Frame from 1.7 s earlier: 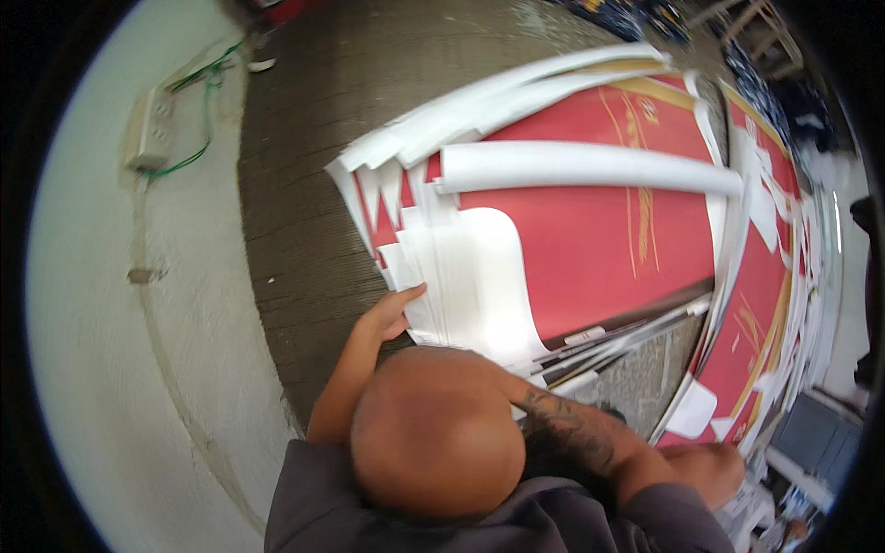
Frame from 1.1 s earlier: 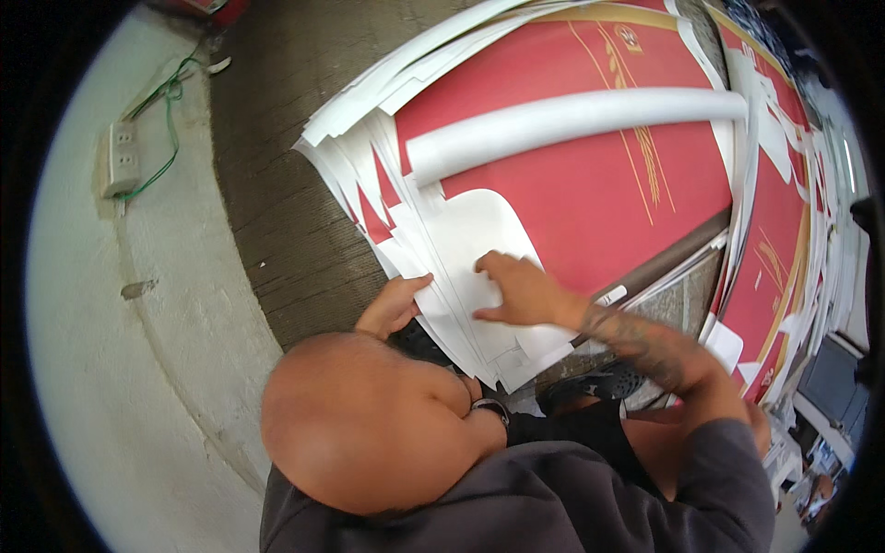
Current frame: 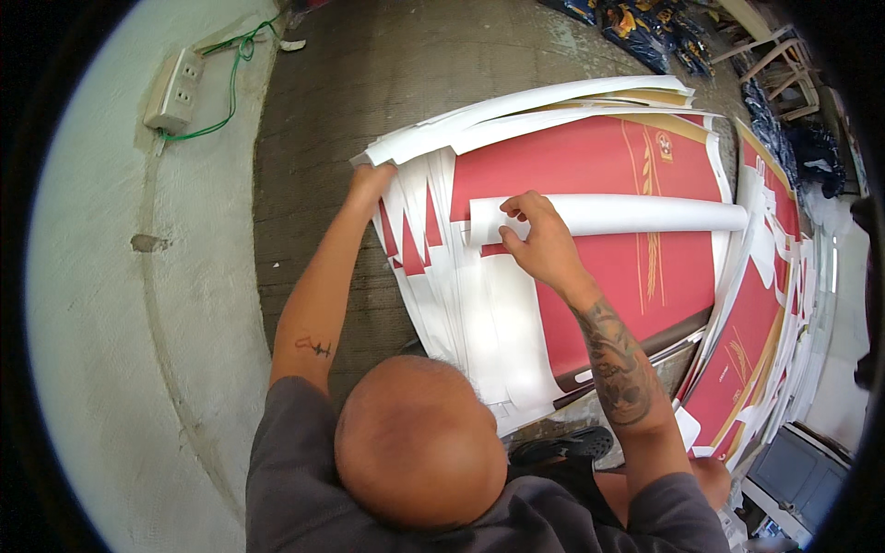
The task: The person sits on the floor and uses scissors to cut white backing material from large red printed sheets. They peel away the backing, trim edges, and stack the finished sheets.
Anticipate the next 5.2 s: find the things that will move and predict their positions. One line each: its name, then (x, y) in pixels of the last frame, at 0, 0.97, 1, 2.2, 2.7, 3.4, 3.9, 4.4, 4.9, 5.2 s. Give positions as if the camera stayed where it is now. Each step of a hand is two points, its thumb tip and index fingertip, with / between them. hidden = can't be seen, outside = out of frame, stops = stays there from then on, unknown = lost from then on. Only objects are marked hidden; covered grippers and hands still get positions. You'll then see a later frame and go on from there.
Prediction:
stack of red printed sheets: (567, 242) (551, 253) (550, 254) (563, 245) (564, 241) (556, 248) (555, 236) (549, 241) (552, 232) (555, 227)
left hand: (397, 168)/(391, 170) (399, 255)/(406, 244) (401, 252)/(409, 244) (432, 236)/(460, 206) (428, 173)/(437, 164) (409, 247)/(425, 227) (444, 136)/(410, 90) (435, 154)/(428, 100) (480, 163)/(489, 129) (401, 202)/(393, 177)
right hand: (507, 232)/(509, 209) (584, 266)/(561, 254) (584, 268)/(562, 255) (596, 278)/(598, 270) (600, 287)/(580, 277) (637, 277)/(619, 272) (592, 212)/(568, 206) (616, 219)/(634, 214) (596, 244)/(587, 250) (607, 260)/(622, 265)

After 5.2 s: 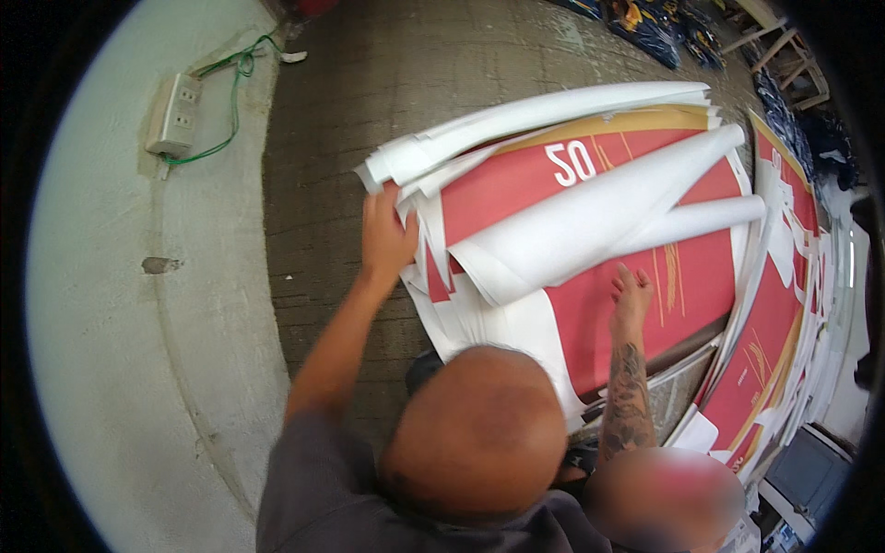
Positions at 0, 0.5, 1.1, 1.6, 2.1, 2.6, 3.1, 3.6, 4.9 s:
stack of red printed sheets: (567, 235) (567, 246) (581, 236) (570, 253) (577, 257) (582, 254) (585, 251) (578, 253) (588, 249)
left hand: (409, 213)/(399, 189) (444, 294)/(416, 275) (444, 198)/(440, 180) (521, 333)/(531, 312) (501, 240)/(504, 207) (515, 225)/(525, 200) (431, 301)/(474, 266) (412, 237)/(408, 233) (481, 155)/(472, 104)
right hand: (622, 265)/(637, 269) (579, 256)/(569, 265) (585, 264)/(582, 267) (589, 295)/(569, 281) (580, 370)/(569, 343) (564, 249)/(568, 226) (573, 272)/(578, 260) (578, 268)/(579, 258) (685, 335)/(703, 346)

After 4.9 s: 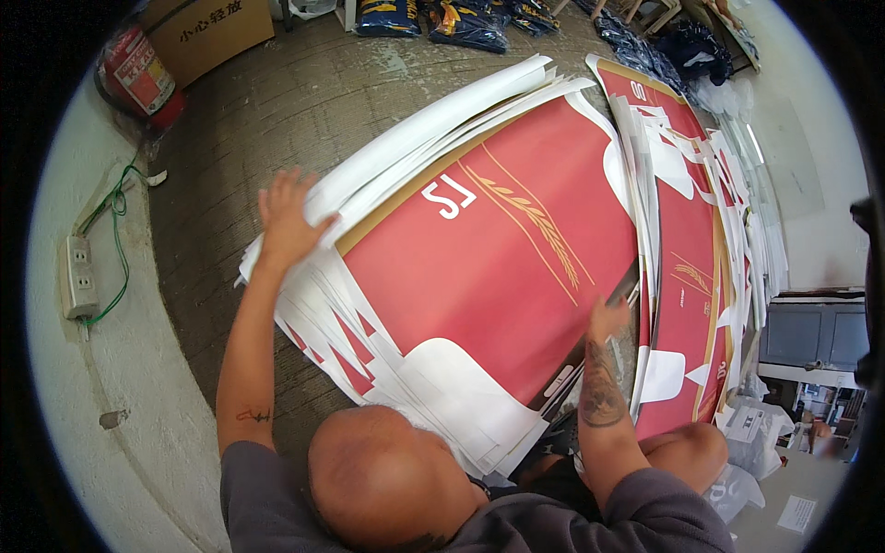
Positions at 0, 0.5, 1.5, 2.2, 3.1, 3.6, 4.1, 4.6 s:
stack of red printed sheets: (463, 263) (480, 259) (494, 197) (479, 188) (477, 192) (486, 187) (456, 190) (480, 189)
left hand: (334, 219)/(310, 175) (360, 201)/(362, 182) (391, 112)/(388, 91) (483, 296)/(483, 254) (482, 264)/(478, 261) (469, 251)/(461, 244) (468, 280)/(482, 260) (457, 279)/(461, 270)
right hand: (600, 293)/(624, 294) (588, 332)/(590, 327) (486, 297)/(478, 297) (515, 279)/(509, 280) (522, 266)/(521, 280) (522, 265)/(514, 272) (506, 255)/(497, 254) (525, 308)/(518, 307)

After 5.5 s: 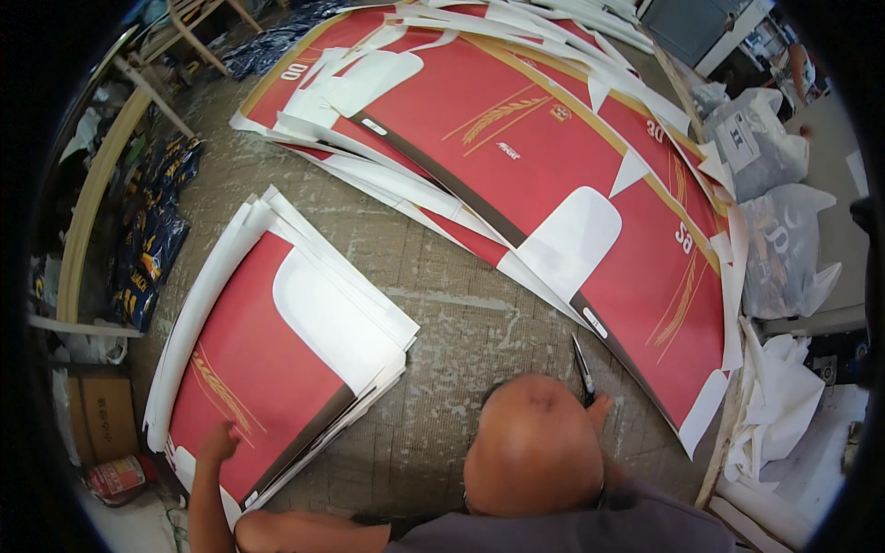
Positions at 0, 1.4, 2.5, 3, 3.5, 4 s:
black scissors: (585, 376) (524, 295) (530, 316) (522, 349) (518, 254) (514, 185)
red sheet with crest and wheat print: (484, 138) (484, 138) (338, 232) (349, 225) (351, 237) (339, 280)
red sheet numbered 29: (657, 297) (657, 297) (593, 209) (603, 222) (602, 242) (600, 267)
left hand: (239, 442)/(231, 428) (124, 310)/(111, 279) (265, 336)/(257, 335) (472, 339)/(479, 319) (485, 368)/(487, 359) (480, 411)/(482, 405)
right hand: (581, 404)/(597, 396) (562, 315)/(569, 305) (548, 369)/(547, 360) (535, 423)/(524, 429) (518, 293)/(497, 306) (504, 245)/(511, 242)

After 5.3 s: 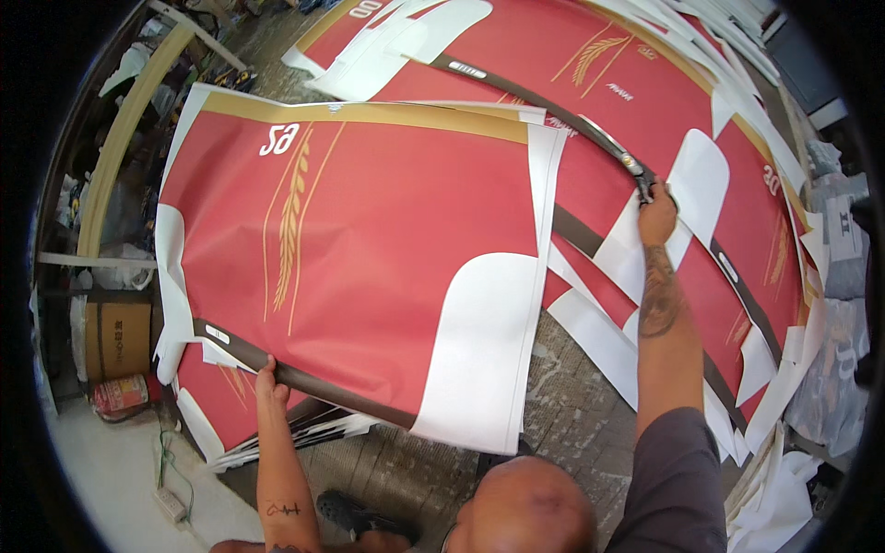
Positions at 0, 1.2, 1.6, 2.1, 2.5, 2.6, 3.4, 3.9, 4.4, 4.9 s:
black scissors: (632, 167) (558, 449) (550, 428) (623, 292) (640, 280) (644, 273) (552, 380) (663, 287) (380, 146) (472, 317)
red sheet with crest and wheat print: (221, 354) (312, 405) hidden hidden hidden hidden hidden hidden hidden hidden
red sheet numbered 29: (353, 256) (233, 344) stops
red sheet with crest and wheat print: (588, 83) (447, 217) (441, 209) (421, 270) (405, 264) (413, 261) (404, 238) (394, 232) (309, 281) (239, 367)
red sheet numbered 30: (761, 235) (714, 322) (709, 330) (696, 382) (684, 397) (684, 397) (684, 397) (707, 372) (527, 316) (384, 261)
left hand: (269, 351)/(273, 348) (529, 345)/(531, 347) (552, 375)/(545, 387) (518, 464)/(514, 459) (446, 409)/(447, 402) (402, 358)/(403, 354) (294, 307)/(298, 314) (275, 310)/(281, 308) (294, 365)/(276, 360) (299, 338)/(290, 336)
right hand: (650, 196)/(653, 181) (534, 507)/(531, 503) (540, 467)/(525, 466) (624, 296)/(594, 285) (640, 290)/(621, 291) (649, 282)/(632, 286) (572, 406)/(589, 390) (662, 322)/(672, 316) (416, 228)/(422, 202) (495, 351)/(499, 333)

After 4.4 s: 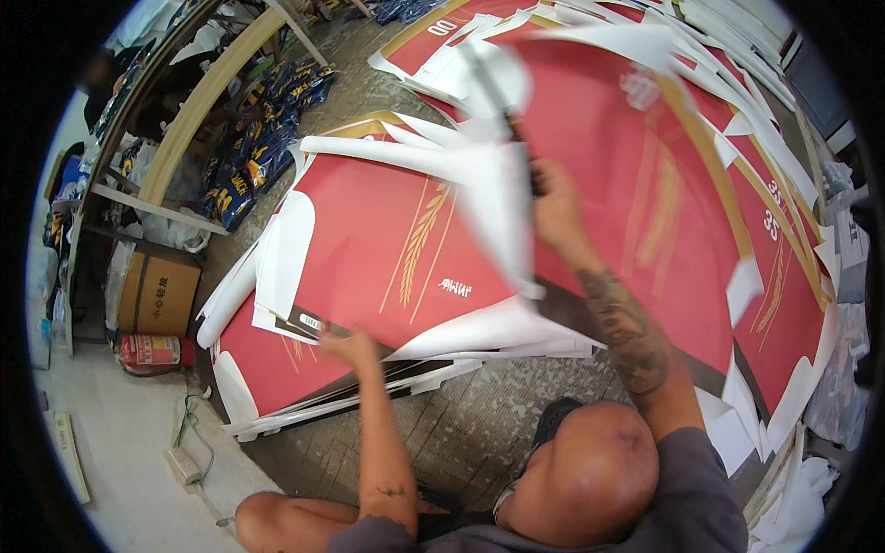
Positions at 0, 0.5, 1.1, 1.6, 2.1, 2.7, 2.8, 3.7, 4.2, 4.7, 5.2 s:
black scissors: (512, 124) (560, 265) (617, 320) (659, 367) stops
red sheet with crest and wheat print: hidden hidden hidden hidden (295, 252) (440, 288) (454, 317) (494, 313) (517, 283) (515, 276) (510, 235)
red sheet with crest and wheat print: (394, 249) (307, 322) hidden hidden hidden hidden hidden hidden hidden hidden hidden
red sheet numbered 30: (629, 207) (475, 230) (426, 269) (426, 275) (360, 230) (341, 243) (341, 255) (359, 260) (370, 263) (365, 262) (356, 266)
left hand: (363, 328)/(344, 322) (376, 299)/(365, 299) (305, 338)/(304, 338) (327, 326)/(332, 324) (221, 177)/(217, 181) (289, 368)/(291, 366) (300, 380)/(303, 377) (466, 286)/(469, 265) (468, 334)/(460, 309) (467, 299)/(460, 301) (456, 314)/(454, 299)
right hand: (527, 188)/(531, 171) (568, 305)/(572, 291) (582, 434)/(590, 425) (583, 433)/(573, 423) (599, 324)/(596, 309) (493, 166)/(471, 160) (488, 230)/(475, 225) (517, 329)/(527, 322) (525, 256)/(529, 252) (523, 276)/(542, 280) (523, 252)/(521, 249)

